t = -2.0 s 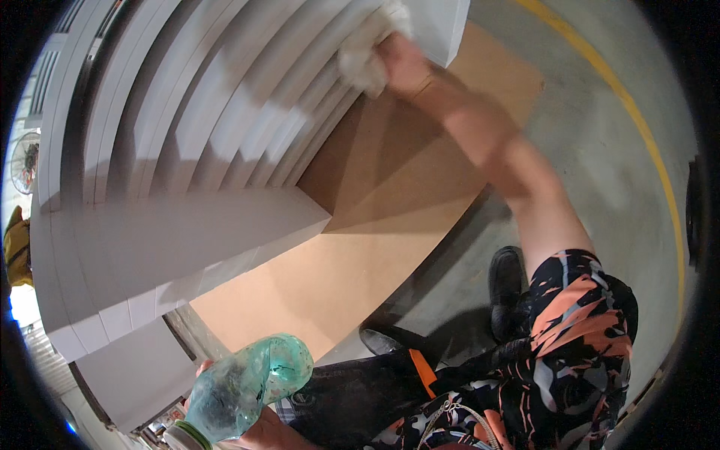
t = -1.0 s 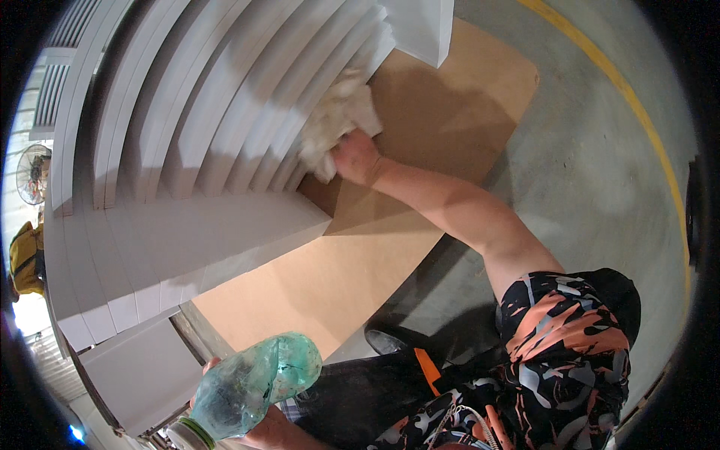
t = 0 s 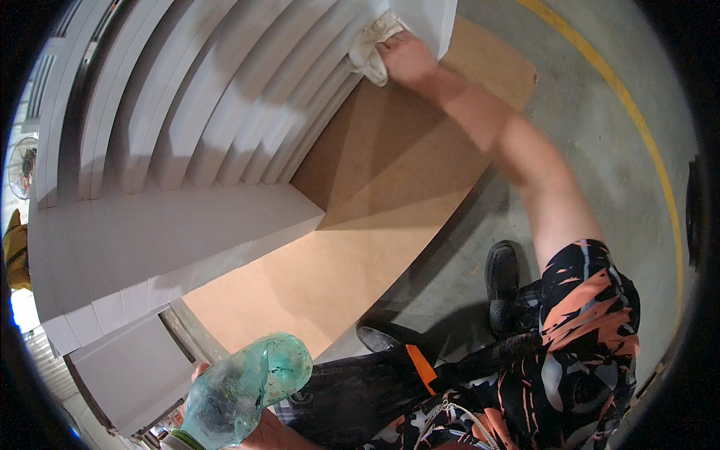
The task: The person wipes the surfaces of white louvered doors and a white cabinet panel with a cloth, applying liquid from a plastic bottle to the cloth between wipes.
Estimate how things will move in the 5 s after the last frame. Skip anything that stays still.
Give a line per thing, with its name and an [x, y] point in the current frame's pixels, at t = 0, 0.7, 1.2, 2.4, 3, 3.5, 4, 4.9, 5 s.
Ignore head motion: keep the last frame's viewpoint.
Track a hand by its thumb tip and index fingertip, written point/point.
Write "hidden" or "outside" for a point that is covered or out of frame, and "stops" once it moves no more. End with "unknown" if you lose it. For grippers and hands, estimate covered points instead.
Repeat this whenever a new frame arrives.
white cloth rag: [371, 47] [364, 55] [355, 68] outside outside outside outside [404, 11] [417, 37]
green plastic bottle: [242, 388] [243, 374] [244, 379] [253, 388] [248, 356] [262, 356] [259, 370] stops
left hand: [214, 402]/[195, 381] [215, 378]/[198, 364] [216, 391]/[196, 361] [252, 392]/[228, 368] [240, 367]/[208, 344] [251, 369]/[221, 343] [234, 374]/[222, 359] [221, 367]/[229, 366] [237, 366]/[237, 366]
right hand: [378, 50]/[375, 43] [360, 66]/[362, 50] [347, 89]/[346, 76] outside outside outside [418, 2]/outside [415, 40]/[399, 25] [426, 58]/[411, 44]

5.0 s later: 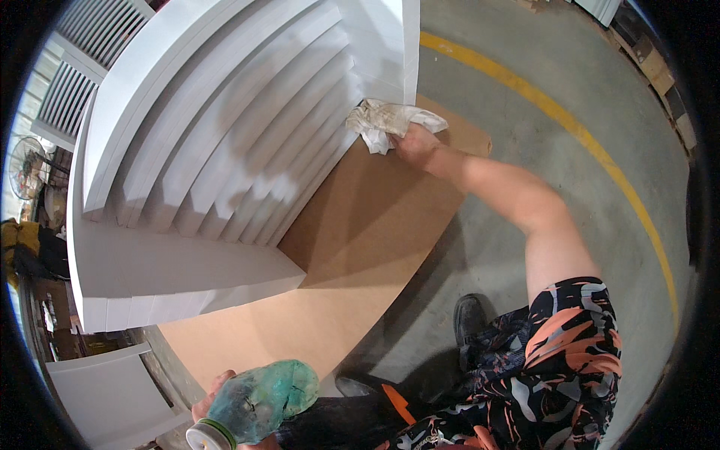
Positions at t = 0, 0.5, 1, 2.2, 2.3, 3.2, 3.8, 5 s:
white cloth rag: [386, 121] [387, 37] [395, 200] hidden hidden hidden hidden [233, 35]
green plastic bottle: [257, 403] [254, 395] [331, 372] hidden hidden hidden hidden hidden
left hand: [232, 396]/[232, 397] [247, 399]/[224, 375] [322, 374]/[308, 355] unknown
right hand: [394, 140]/[381, 128] [380, 71]/[372, 48] [423, 158]/[401, 161] unknown

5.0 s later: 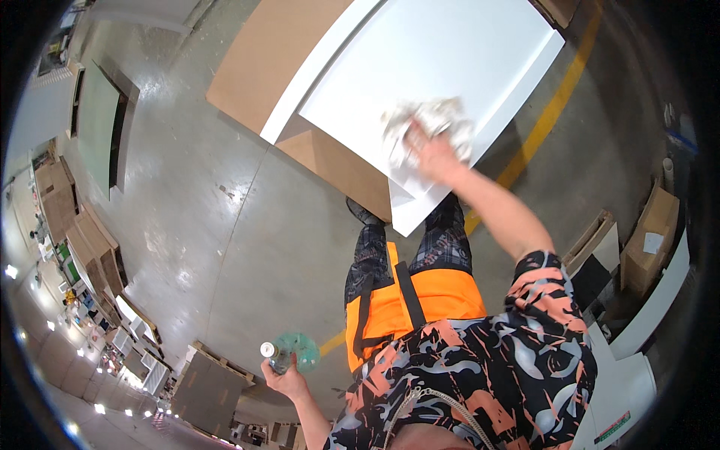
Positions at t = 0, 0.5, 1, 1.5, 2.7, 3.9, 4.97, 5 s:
white cloth rag: [425, 137] [440, 112] [429, 103] [384, 124] [429, 148] [435, 153] [401, 45] [399, 29]
green plastic bottle: [291, 353] [284, 347] [286, 345] [291, 338] [292, 331] [387, 344] [481, 254] [479, 257]
left hand: [293, 354]/[275, 355] [286, 348]/[270, 349] [288, 346]/[273, 346] [292, 341]/[276, 338] [295, 332]/[278, 330] [389, 347]/[372, 350] [486, 257]/[460, 257] [485, 259]/[459, 260]
right hand: [413, 158]/[403, 134] [425, 127]/[421, 101] [411, 133]/[404, 101] [392, 147]/[365, 136] [438, 176]/[415, 160] [446, 175]/[430, 163] [424, 64]/[404, 57] [419, 50]/[399, 43]

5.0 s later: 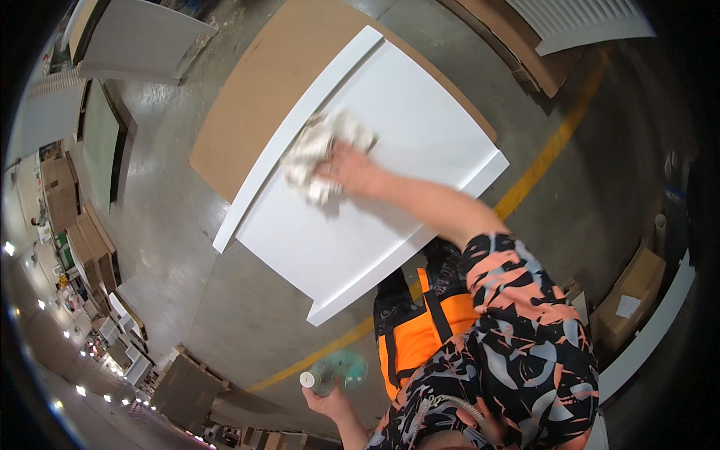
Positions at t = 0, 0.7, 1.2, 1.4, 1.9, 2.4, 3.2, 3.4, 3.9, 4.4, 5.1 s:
white cloth rag: [323, 155] [390, 87] [377, 161] [368, 94] [409, 135] [343, 292] [351, 324] [247, 396] [231, 395] [227, 401] [265, 352]
green plastic bottle: [334, 372] [322, 370] [326, 370] [329, 373] [322, 374] [291, 370] [282, 397] [299, 440] [295, 417] [262, 422] [308, 424]
left hand: [339, 374]/[317, 372] [324, 372]/[307, 372] [329, 372]/[312, 372] [331, 377]/[315, 378] [326, 378]/[309, 379] [295, 373]/[275, 372] [284, 404]/[263, 385] [282, 431]/[268, 422] [257, 402]/[252, 383] [253, 435]/[229, 403] [257, 380]/[255, 354]
right hand: [339, 179]/[320, 172] [392, 123]/[381, 99] [387, 186]/[376, 167] [351, 117]/[354, 94] [399, 166]/[398, 145] [387, 293]/[355, 267] [369, 340]/[345, 306] [297, 414]/[262, 395] [269, 436]/[215, 422] [318, 444]/[298, 444] [322, 431]/[305, 415]

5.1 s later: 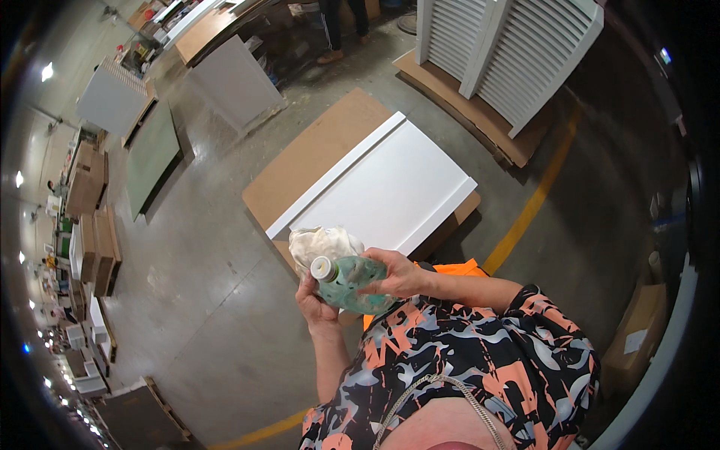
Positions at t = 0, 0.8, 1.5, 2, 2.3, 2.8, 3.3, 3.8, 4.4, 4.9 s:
white cloth rag: [324, 244] [319, 271] [322, 271] [312, 260] [314, 238] [384, 157] [395, 152] [400, 146] [376, 173] [364, 181]
green plastic bottle: [351, 282] [367, 244] [333, 232] [397, 214] [430, 194] [434, 205] [426, 210] stops
left hand: [305, 272]/[310, 254] [314, 283]/[315, 265] [307, 282]/[313, 261] [305, 270]/[305, 256] [326, 237]/[314, 234] [392, 173]/[393, 155] [397, 169]/[401, 152] [399, 164]/[407, 146] [377, 190]/[384, 170] [373, 194]/[371, 179]
right hand: [361, 293]/[353, 268] [390, 235]/[370, 224] [352, 209]/[329, 210] [400, 220]/[397, 198] [430, 202]/[434, 185] [431, 205]/[432, 195] stops

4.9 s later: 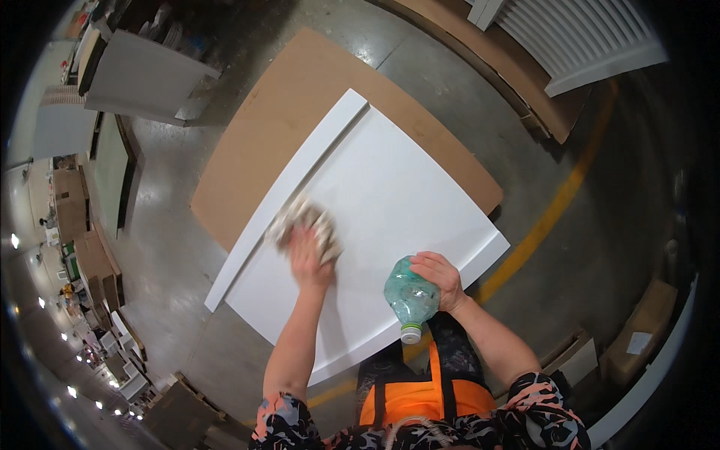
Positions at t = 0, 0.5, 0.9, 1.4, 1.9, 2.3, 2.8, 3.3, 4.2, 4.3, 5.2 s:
white cloth rag: [304, 231] [293, 149] [293, 173] [275, 206] [215, 302] [283, 373] [357, 405] [418, 438] outside outside outside
green plastic bottle: [412, 296] [406, 297] [413, 295] [430, 278] [462, 237] [425, 309] [326, 433] [340, 446] outside outside outside
left hand: [323, 247]/[314, 228] [319, 161]/[305, 138] [303, 195]/[299, 168] [297, 221]/[285, 197] [226, 305]/[217, 297] [274, 384]/[276, 379] [347, 412]/[349, 409] [419, 441]/[420, 437] outside outside outside
right hand: [415, 284]/[415, 267] [409, 287]/[410, 269] [416, 283]/[415, 266] [423, 266]/[423, 254] [451, 242]/[456, 223] [414, 319]/[423, 298] [334, 437]/[324, 429] outside/[340, 443] outside outside outside

